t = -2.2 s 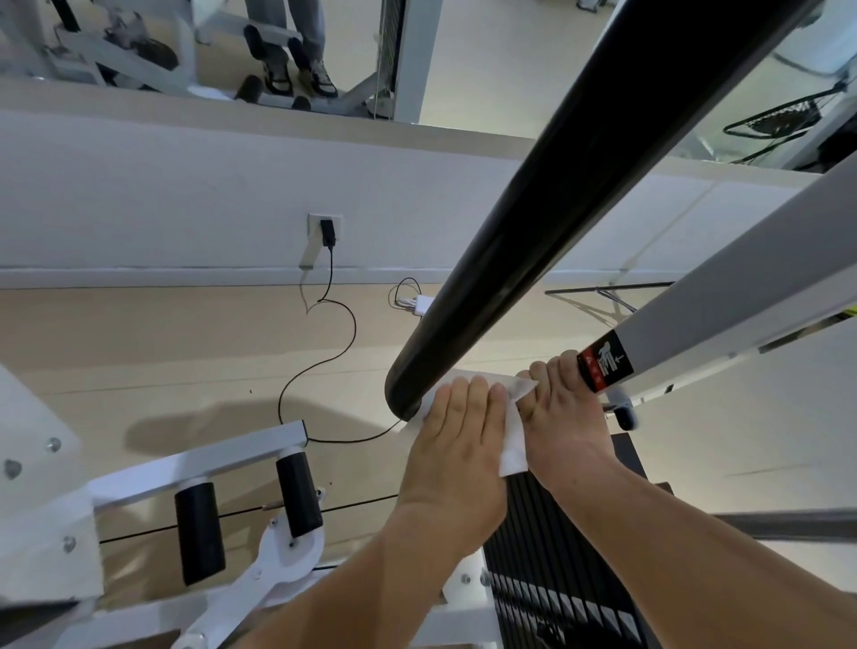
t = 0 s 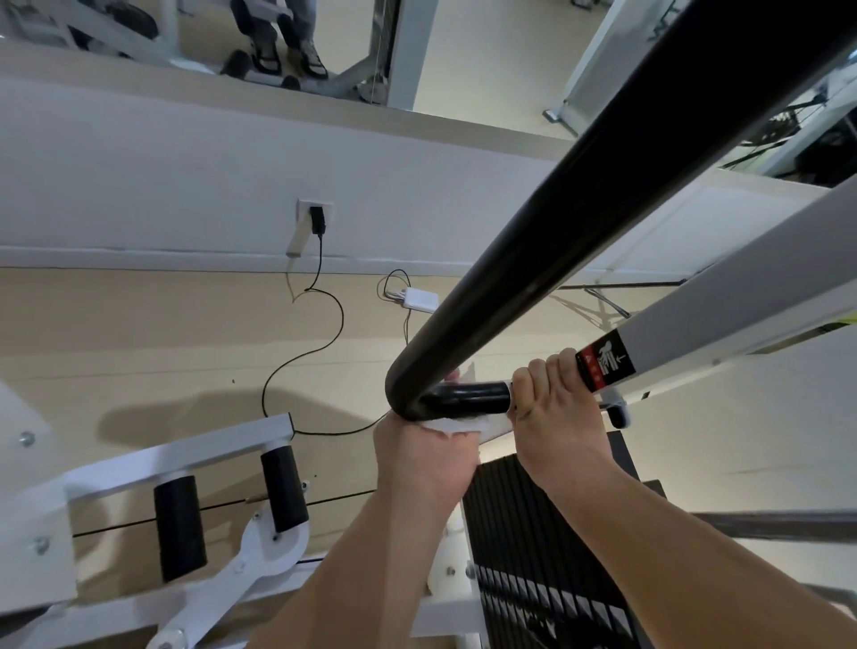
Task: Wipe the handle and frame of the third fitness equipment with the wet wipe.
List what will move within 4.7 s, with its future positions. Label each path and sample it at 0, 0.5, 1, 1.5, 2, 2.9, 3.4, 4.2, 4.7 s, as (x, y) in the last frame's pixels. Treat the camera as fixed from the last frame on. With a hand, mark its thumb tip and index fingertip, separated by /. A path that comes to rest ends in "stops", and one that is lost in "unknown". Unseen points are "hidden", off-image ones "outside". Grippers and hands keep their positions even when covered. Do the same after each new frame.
white wet wipe: (453, 424) (375, 344) (379, 437) outside hidden hidden hidden hidden hidden
left hand: (432, 392)/(450, 380) (383, 337)/(422, 357) (324, 430)/(370, 422) outside unknown
right hand: (528, 400)/(531, 384) (517, 398)/(532, 381) (529, 412)/(530, 382) (326, 592)/outside unknown

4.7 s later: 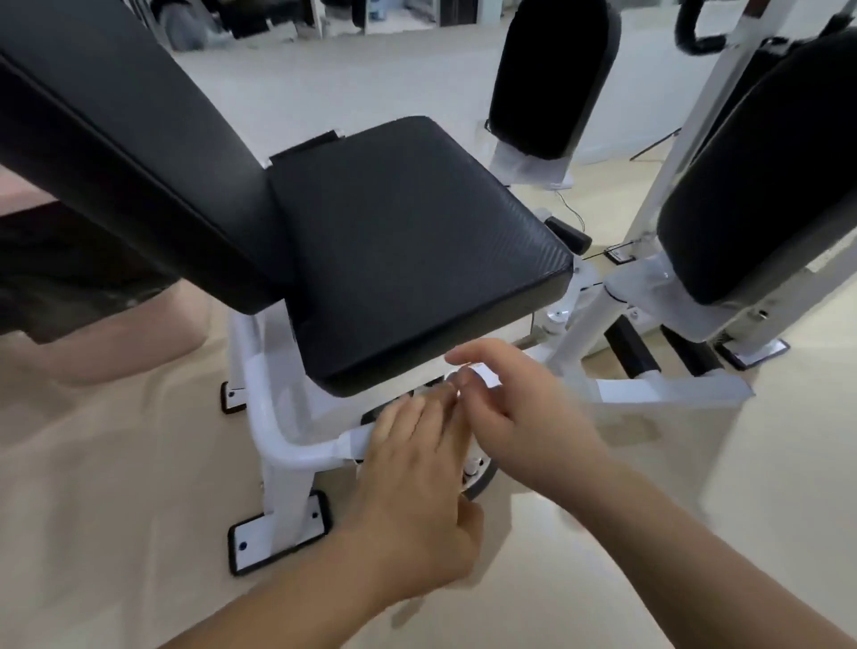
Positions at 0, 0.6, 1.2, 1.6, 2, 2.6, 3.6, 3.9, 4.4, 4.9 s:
white wet wipe: (479, 377) (366, 439) (394, 422) (349, 445) (348, 439) (355, 446) (463, 414) (416, 427) (336, 459) (387, 435)
left hand: (473, 495)/(487, 398) (301, 407)/(298, 452) (294, 407)/(300, 455) (289, 405)/(300, 445) (289, 405)/(298, 441) (288, 408)/(304, 440) (293, 404)/(300, 448) (291, 407)/(296, 446) (290, 406)/(299, 441) (295, 404)/(297, 451)
right hand: (463, 365)/(445, 355) (393, 468)/(401, 437) (390, 497)/(383, 422) (363, 457)/(370, 434) (372, 443)/(372, 439) (396, 446)/(379, 435) (349, 450)/(355, 445) (439, 429)/(449, 419) (357, 445)/(352, 439) (400, 440)/(405, 430)

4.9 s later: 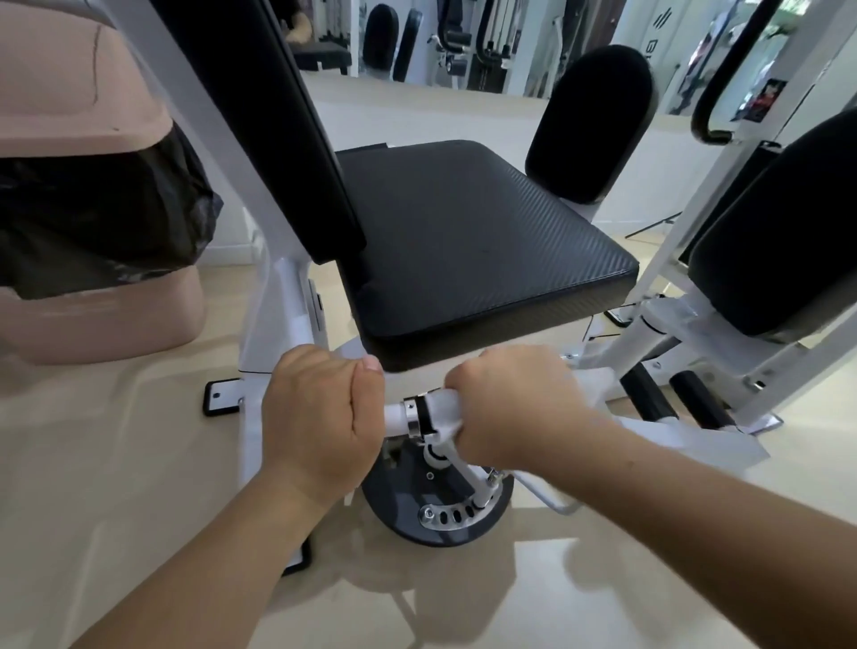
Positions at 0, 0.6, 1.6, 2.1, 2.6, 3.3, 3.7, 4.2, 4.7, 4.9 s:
white wet wipe: (446, 412) (492, 400) (502, 399) (523, 394) (538, 393) (504, 396) (520, 397) (490, 442) (603, 398) (571, 484)
left hand: (359, 353)/(354, 408) (356, 357)/(344, 410) (355, 356)/(345, 402) (357, 356)/(350, 409) (359, 353)/(353, 400) (362, 357)/(348, 415) (359, 353)/(362, 405) (364, 355)/(353, 417) (471, 381)/(449, 420) (564, 483)/(509, 508)
right hand: (459, 419)/(468, 407) (517, 434)/(523, 412) (521, 462)/(535, 452) (404, 423)/(405, 414) (408, 426)/(413, 412) (521, 401)/(531, 395) (374, 417)/(382, 407) (449, 446)/(455, 421) (562, 409)/(595, 428) (574, 399)/(546, 428)

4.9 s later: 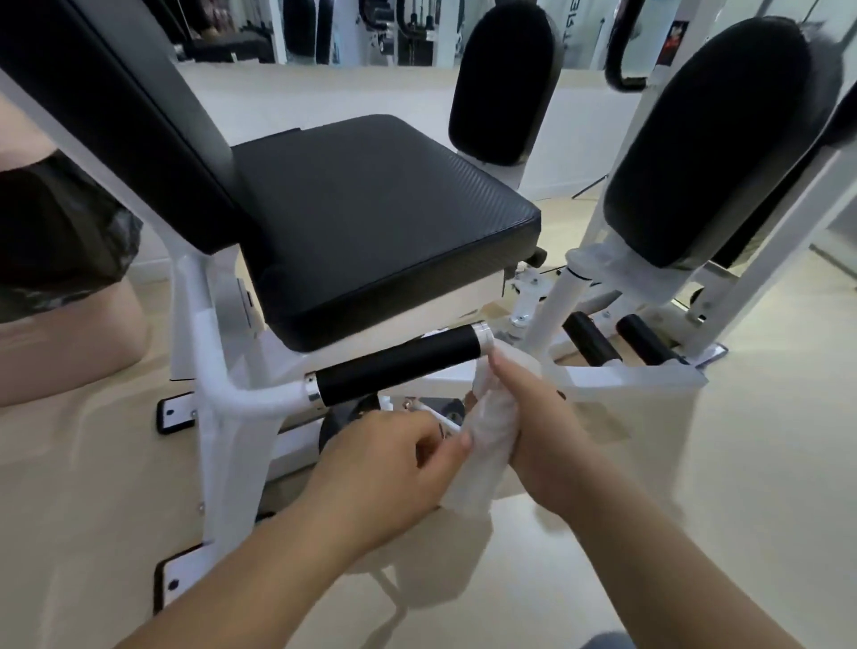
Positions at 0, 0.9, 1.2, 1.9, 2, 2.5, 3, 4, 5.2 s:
white wet wipe: (487, 431) (453, 415) (564, 417) (586, 407) (580, 421) (587, 401) (565, 422) (575, 426) (578, 417)
left hand: (474, 430)/(430, 464) (463, 397)/(469, 434) (564, 405)/(563, 444) (570, 407)/(564, 401) (565, 414)/(560, 407) (577, 394)/(567, 394) (556, 422)/(548, 418) (568, 406)/(564, 408) (580, 400)/(569, 404)
right hand: (482, 350)/(467, 384) (555, 456)/(554, 422) (522, 446)/(514, 463) (534, 464)/(527, 472) (532, 462)/(527, 466) (531, 468)/(525, 474) (530, 475)/(521, 475) (532, 485)/(514, 473) (516, 476)/(514, 480)

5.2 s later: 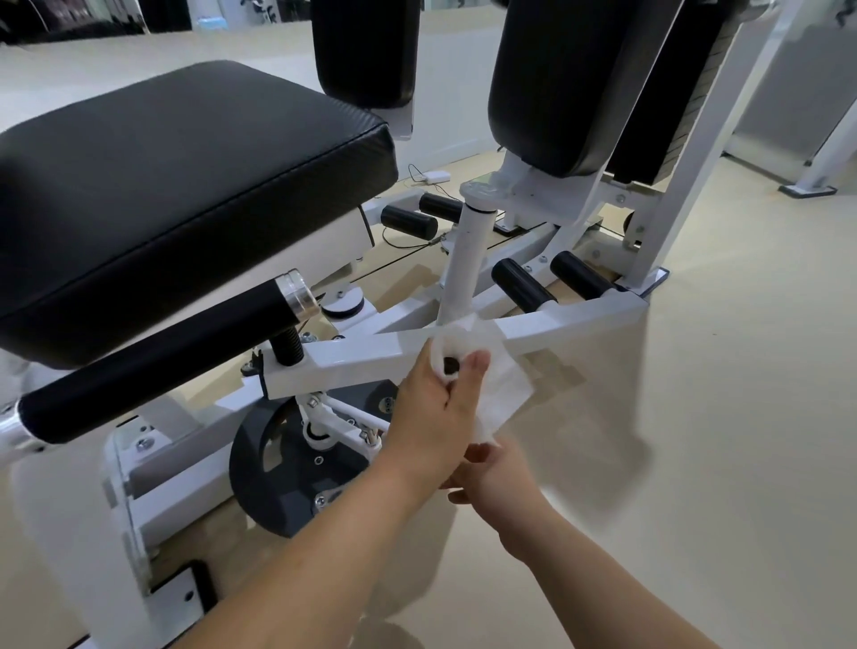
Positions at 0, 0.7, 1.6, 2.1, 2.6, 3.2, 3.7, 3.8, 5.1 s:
white wet wipe: (485, 372) (543, 236) hidden hidden outside outside (79, 80) (70, 82) (91, 114)
left hand: (481, 350)/(474, 358) (533, 163)/(562, 196) unknown
right hand: (441, 457)/(442, 461) (532, 391)/(511, 381) unknown

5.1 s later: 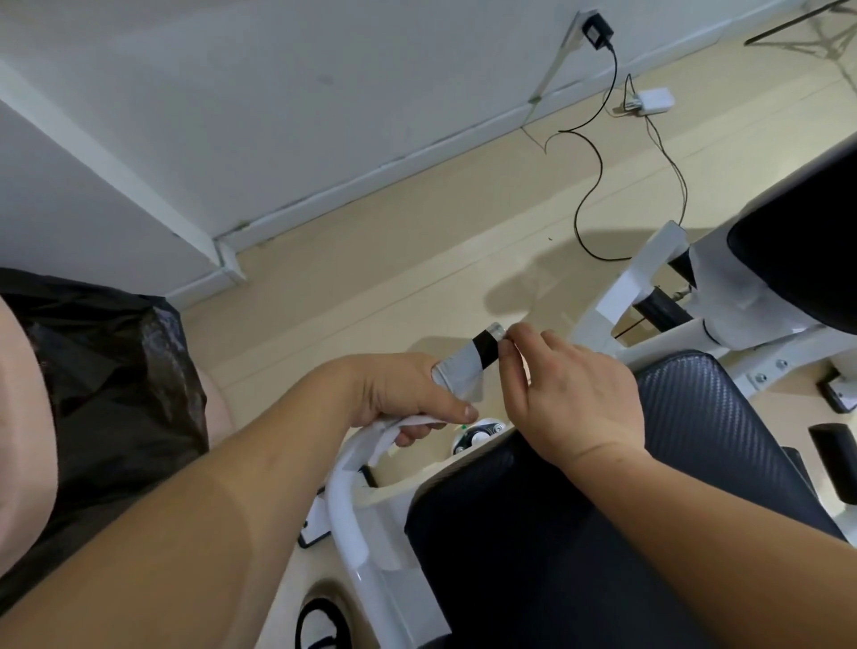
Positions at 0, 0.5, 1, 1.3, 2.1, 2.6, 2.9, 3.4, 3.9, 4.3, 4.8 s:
white wet wipe: (458, 371) (454, 371) (458, 371) (453, 375) (459, 399) (478, 330) (467, 313) (510, 331) (438, 376) (416, 359) (470, 362)
left hand: (472, 415)/(444, 402) (473, 421)/(440, 409) (450, 393)/(432, 386) (461, 414)/(436, 405) (489, 307)/(486, 361) (476, 342)/(473, 351) (487, 303)/(483, 367) (497, 339)/(493, 334) (428, 404)/(428, 364) (419, 362)/(409, 423) (469, 347)/(503, 350)
right hand: (508, 345)/(518, 350) (508, 340)/(518, 350) (507, 343)/(526, 373) (509, 344)/(527, 379) (531, 371)/(537, 367) (530, 372)/(531, 368) (531, 373)/(532, 371) (528, 369)/(530, 374) (525, 368)/(524, 372) (520, 363)/(524, 369) (527, 316)/(500, 357)

